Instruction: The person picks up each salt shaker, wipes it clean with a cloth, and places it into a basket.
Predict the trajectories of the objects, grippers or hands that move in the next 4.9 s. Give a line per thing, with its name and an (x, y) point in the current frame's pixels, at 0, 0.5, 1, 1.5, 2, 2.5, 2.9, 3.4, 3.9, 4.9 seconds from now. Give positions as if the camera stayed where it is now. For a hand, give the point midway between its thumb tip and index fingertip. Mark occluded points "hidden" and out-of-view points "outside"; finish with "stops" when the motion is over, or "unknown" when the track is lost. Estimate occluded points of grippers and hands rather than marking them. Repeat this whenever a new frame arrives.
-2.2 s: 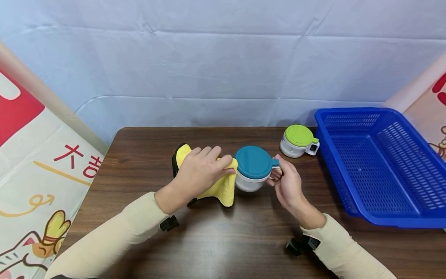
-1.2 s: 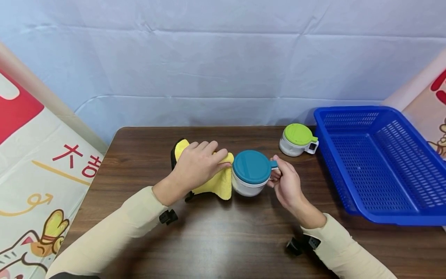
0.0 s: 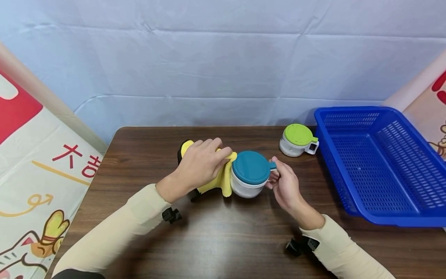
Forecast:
salt shaker with teal lid: (250, 174) (249, 174) (248, 177) (247, 178) (247, 179) (246, 180) (244, 181) (243, 181) (248, 178) (253, 171)
yellow cleaning cloth: (210, 174) (210, 174) (214, 171) (218, 169) (224, 162) (228, 152) (225, 153) (222, 164) (219, 164) (214, 172)
left hand: (233, 155) (234, 155) (238, 152) (244, 153) (254, 152) (265, 157) (264, 158) (258, 159) (248, 150) (234, 158)
right hand: (279, 163) (278, 164) (277, 165) (277, 166) (276, 166) (273, 166) (270, 166) (272, 167) (280, 165) (284, 160)

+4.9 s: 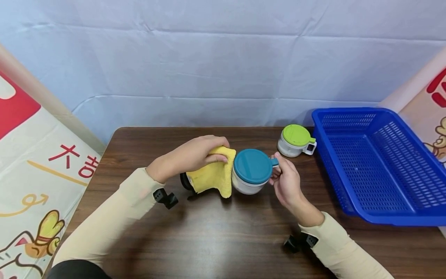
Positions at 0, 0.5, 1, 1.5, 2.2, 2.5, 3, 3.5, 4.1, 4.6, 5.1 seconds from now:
salt shaker with teal lid: (252, 171) (251, 171) (252, 172) (251, 174) (247, 177) (245, 178) (244, 179) (243, 180) (249, 175) (250, 173) (252, 172)
yellow cleaning cloth: (213, 172) (212, 174) (214, 170) (215, 168) (223, 161) (225, 154) (228, 153) (223, 161) (219, 162) (208, 166) (204, 171)
left hand: (233, 158) (235, 160) (238, 156) (241, 154) (252, 150) (259, 152) (265, 158) (263, 158) (249, 150) (231, 150) (226, 157)
right hand: (282, 160) (282, 161) (281, 161) (279, 162) (274, 164) (273, 164) (269, 164) (270, 166) (278, 163) (279, 161) (282, 162)

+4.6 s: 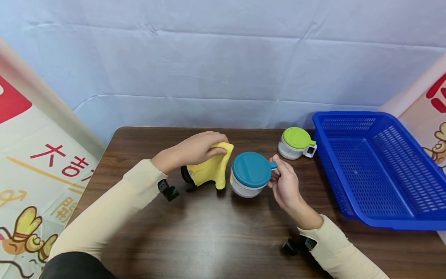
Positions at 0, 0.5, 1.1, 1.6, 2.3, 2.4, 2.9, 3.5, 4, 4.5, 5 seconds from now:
yellow cleaning cloth: (209, 167) (205, 172) (209, 178) (213, 179) (213, 175) (213, 175) (214, 172) (218, 168) (222, 163) (226, 162) (228, 159)
left hand: (232, 152) (227, 158) (232, 165) (237, 167) (238, 164) (238, 164) (239, 160) (245, 155) (251, 152) (261, 153) (266, 159)

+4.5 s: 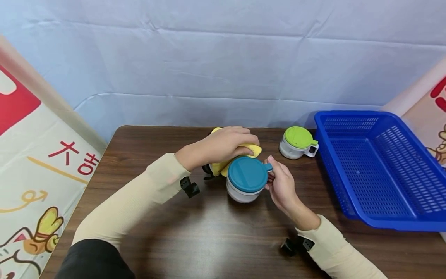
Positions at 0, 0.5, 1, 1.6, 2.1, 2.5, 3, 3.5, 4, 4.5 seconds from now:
salt shaker with teal lid: (247, 179) (245, 181) (244, 181) (249, 178) (250, 176) (252, 175) (254, 173) (254, 174) (255, 175) (261, 184)
yellow cleaning cloth: (226, 161) (228, 158) (227, 160) (224, 162) (218, 165) (215, 165) (210, 164) (211, 165) (223, 168) (235, 169)
left hand: (261, 152) (267, 158) (267, 161) (256, 155) (246, 153) (241, 154) (235, 152) (237, 151) (250, 153) (271, 164)
right hand: (275, 166) (273, 165) (270, 164) (280, 165) (282, 164) (283, 164) (284, 163) (284, 161) (281, 162) (278, 160)

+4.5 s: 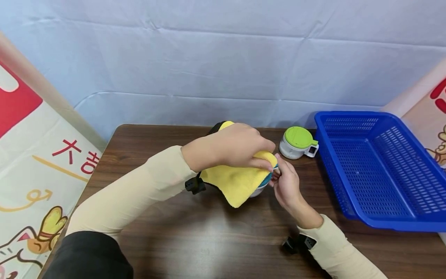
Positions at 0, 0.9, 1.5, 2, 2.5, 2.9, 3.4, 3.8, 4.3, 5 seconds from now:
salt shaker with teal lid: (261, 184) (261, 187) (260, 182) (256, 177) (252, 175) (252, 173) (251, 173) (252, 172) (252, 172) (264, 162)
yellow cleaning cloth: (236, 169) (235, 168) (235, 160) (231, 155) (227, 150) (210, 134) (208, 137) (208, 140) (211, 154) (228, 168)
left hand: (271, 164) (274, 171) (270, 161) (265, 153) (257, 146) (242, 137) (239, 136) (239, 141) (241, 152) (265, 178)

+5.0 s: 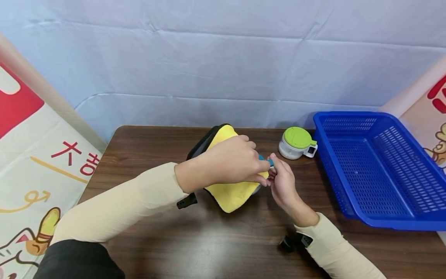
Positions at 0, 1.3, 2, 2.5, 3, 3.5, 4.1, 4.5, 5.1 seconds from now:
salt shaker with teal lid: (263, 163) (258, 183) (253, 178) (250, 177) (250, 175) stops
yellow cleaning cloth: (228, 169) (229, 164) (227, 159) (222, 154) (210, 138) (209, 140) (208, 140) (209, 144) (217, 155)
left hand: (265, 178) (265, 168) (259, 161) (252, 154) (240, 143) (238, 142) (237, 140) (238, 144) (250, 160)

